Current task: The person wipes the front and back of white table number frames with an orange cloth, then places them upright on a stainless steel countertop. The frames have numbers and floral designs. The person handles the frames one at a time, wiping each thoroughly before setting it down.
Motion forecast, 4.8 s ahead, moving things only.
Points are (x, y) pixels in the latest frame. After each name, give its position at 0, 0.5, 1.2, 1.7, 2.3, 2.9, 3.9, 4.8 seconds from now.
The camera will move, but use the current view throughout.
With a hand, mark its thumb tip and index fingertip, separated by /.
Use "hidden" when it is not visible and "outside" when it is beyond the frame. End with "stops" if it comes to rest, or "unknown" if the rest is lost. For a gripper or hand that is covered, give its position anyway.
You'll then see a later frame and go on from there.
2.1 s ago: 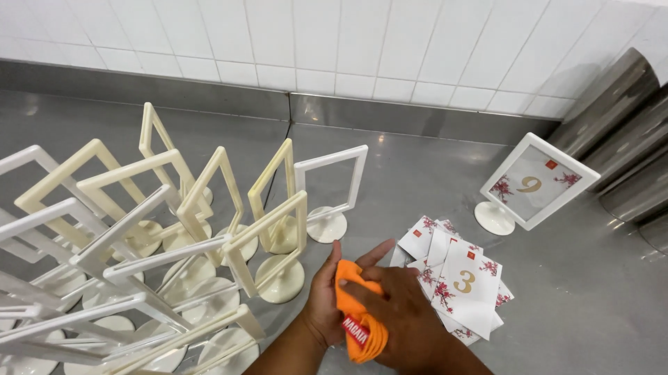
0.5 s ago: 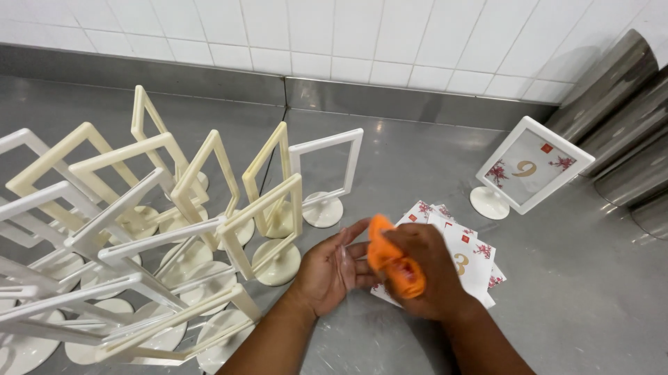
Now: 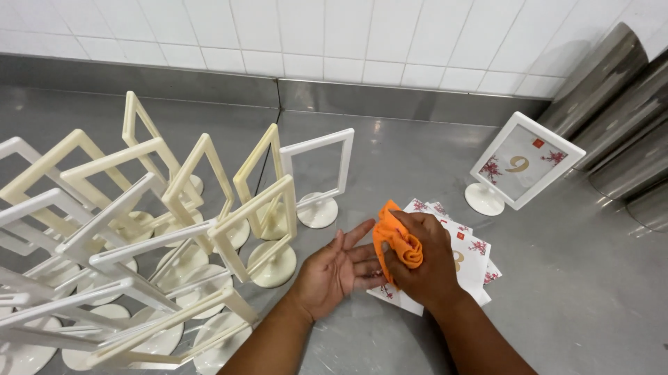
orange cloth: (397, 242) (393, 241) (359, 279) (371, 262) (353, 290) (433, 227) (384, 315) (384, 315)
clear plastic sheet: (367, 255) (368, 255) (359, 257) (357, 258) (357, 259) (357, 245) (375, 266) (399, 194)
left hand: (341, 230)/(376, 222) (346, 233)/(383, 221) (338, 231)/(377, 222) (335, 227)/(382, 226) (325, 225)/(372, 219) (329, 224)/(361, 214) (351, 235)/(399, 274) unknown
right hand: (388, 246)/(391, 213) (381, 259)/(391, 217) (350, 307)/(347, 255) (360, 290)/(363, 235) (342, 307)/(336, 271) (428, 224)/(433, 199) (392, 244)/(392, 248) (440, 208)/(440, 201)

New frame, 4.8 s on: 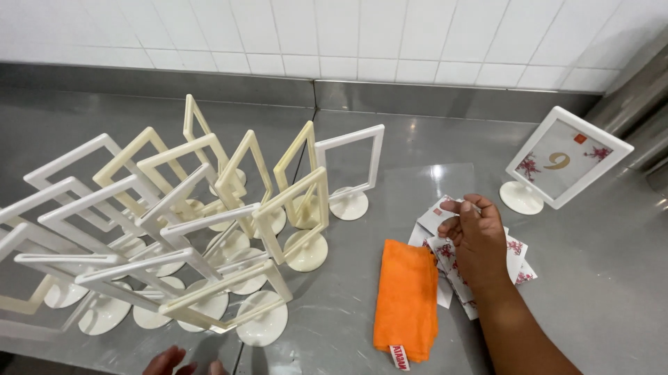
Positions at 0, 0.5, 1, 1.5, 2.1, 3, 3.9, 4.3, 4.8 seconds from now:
clear plastic sheet: (428, 192) (430, 198) (435, 195) (452, 191) (511, 172) (469, 192) (453, 210) (422, 215) (399, 223)
cream sign frame with round base: (227, 298) (229, 301) (303, 297) (371, 278) (381, 280) (376, 273) stops
right hand: (470, 207)/(470, 199) (463, 210)/(463, 208) (472, 206)/(470, 204) (488, 203)/(488, 199) (527, 188)/(545, 184) (504, 195)/(527, 182) (494, 214)/(515, 195) (461, 226)/(478, 207) (446, 228)/(451, 179)

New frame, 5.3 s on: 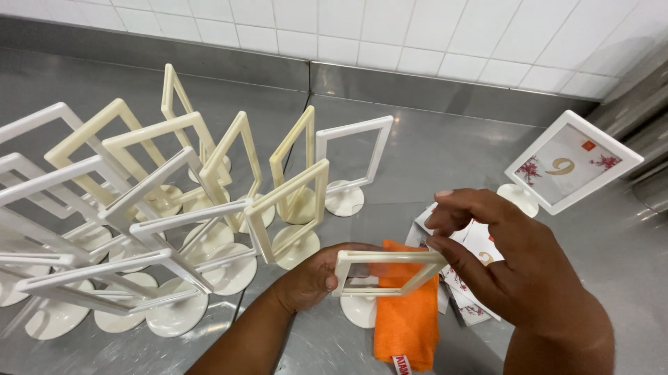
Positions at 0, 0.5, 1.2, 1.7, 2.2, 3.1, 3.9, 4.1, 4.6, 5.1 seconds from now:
clear plastic sheet: (397, 234) (392, 251) (390, 269) (390, 279) (364, 259) (363, 257) (358, 257) stops
cream sign frame with round base: (386, 275) (386, 275) (387, 274) (390, 280) (364, 261) (362, 259) (358, 259) stops
floral number 3 card: (480, 256) (480, 256) (480, 256) (480, 256) (480, 256) (480, 256) (485, 259) (486, 261) (546, 282) (614, 197)
left hand: (335, 281)/(380, 252) (336, 280)/(377, 254) (336, 279)/(380, 251) (361, 320)/(382, 267) (350, 272)/(350, 268) (353, 271)/(353, 267) (352, 271)/(351, 268) (352, 271)/(352, 267) (350, 272)/(348, 268) (352, 273)/(352, 252)
right hand: (440, 242)/(440, 197) (437, 249)/(435, 224) (453, 264)/(444, 233) (534, 222)/(529, 203) (502, 232)/(507, 217) (485, 266)/(505, 206) (503, 270)/(505, 230) (520, 257)/(520, 236) (557, 245)/(552, 244) outside

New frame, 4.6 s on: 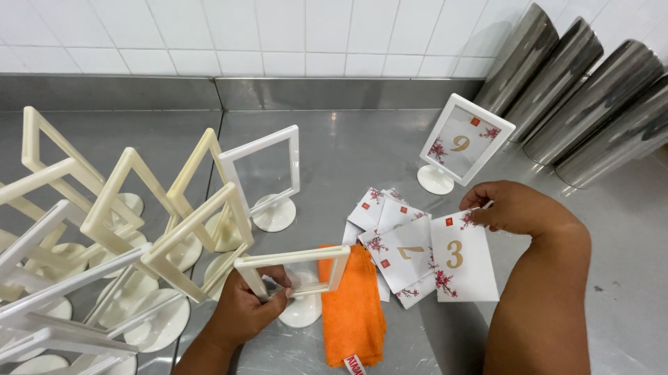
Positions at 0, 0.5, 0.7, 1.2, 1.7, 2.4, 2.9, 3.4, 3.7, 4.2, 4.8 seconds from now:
orange cloth: (353, 308) (353, 308) (353, 308) (353, 308) (353, 308) (403, 290) (446, 213) (367, 258) (417, 233) (407, 253) (391, 246)
floral number 3 card: (460, 256) (485, 174) (493, 142) (437, 287) (327, 349) (306, 360) (402, 298) (382, 296) (389, 287) (380, 278) (380, 280)
left hand: (291, 290)/(288, 287) (291, 292)/(287, 270) (282, 304)/(263, 244) (266, 365)/(209, 352) (334, 321)/(363, 313) outside/(346, 339) (356, 274)/(436, 276) (340, 258)/(402, 239) (355, 259)/(411, 260) (341, 250)/(394, 239) (344, 249)/(389, 238)
right hand: (469, 217)/(466, 217) (540, 160)/(532, 146) (577, 144)/(582, 124) (501, 231)/(482, 214) (384, 285)/(368, 284) (422, 277)/(403, 266) (450, 209)/(453, 165) (382, 270)/(355, 245) (418, 246)/(414, 209) (414, 274)/(392, 231) (407, 262)/(387, 229)

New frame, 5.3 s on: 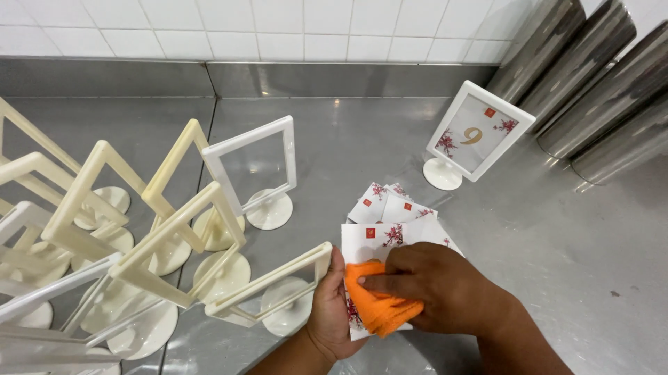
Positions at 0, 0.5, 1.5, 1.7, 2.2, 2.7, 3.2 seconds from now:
orange cloth: (380, 299) (387, 240) (404, 322) (423, 280) (390, 258) (390, 261) (416, 250)
left hand: (334, 247)/(389, 240) (339, 251)/(387, 234) (332, 245)/(392, 235) (330, 245)/(388, 231) (335, 247)/(381, 235) (334, 246)/(382, 234) (378, 277)/(381, 229)
right hand: (387, 291)/(368, 272) (404, 254)/(385, 223) (418, 317)/(381, 297) (424, 287)/(400, 265) (403, 270)/(375, 233) (398, 279)/(377, 242) (420, 241)/(403, 210)

